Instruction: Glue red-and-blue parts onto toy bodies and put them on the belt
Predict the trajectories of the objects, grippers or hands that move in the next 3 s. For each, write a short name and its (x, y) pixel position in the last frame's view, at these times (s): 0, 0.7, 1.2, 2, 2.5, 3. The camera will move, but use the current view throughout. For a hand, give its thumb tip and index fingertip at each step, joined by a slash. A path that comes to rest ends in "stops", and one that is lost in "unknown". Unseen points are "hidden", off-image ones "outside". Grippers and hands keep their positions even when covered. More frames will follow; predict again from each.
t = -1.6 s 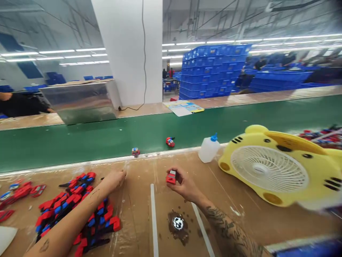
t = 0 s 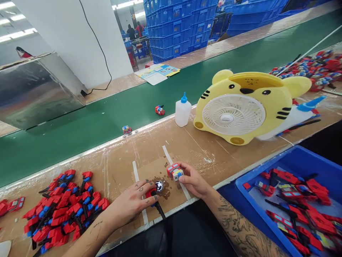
red toy body with printed windows: (175, 171) (164, 173) (135, 158) (129, 128) (133, 125) (133, 125)
red toy body with printed windows: (127, 131) (127, 131) (127, 131) (155, 125) (170, 154) (174, 157)
red-and-blue part with black antenna: (152, 193) (144, 178) (125, 150) (130, 121) stops
red-and-blue part with black antenna: (87, 177) (87, 177) (87, 177) (87, 177) (87, 177) (90, 170)
left hand: (146, 198)/(161, 197) (147, 185)/(146, 172) (149, 160)/(138, 149) (136, 122)/(134, 122) (121, 139)/(119, 134) (98, 167)/(96, 166)
right hand: (179, 179)/(174, 166) (165, 188)/(164, 168) (145, 163)/(138, 153) (143, 125)/(142, 120) (164, 154)/(160, 149) (168, 167)/(165, 157)

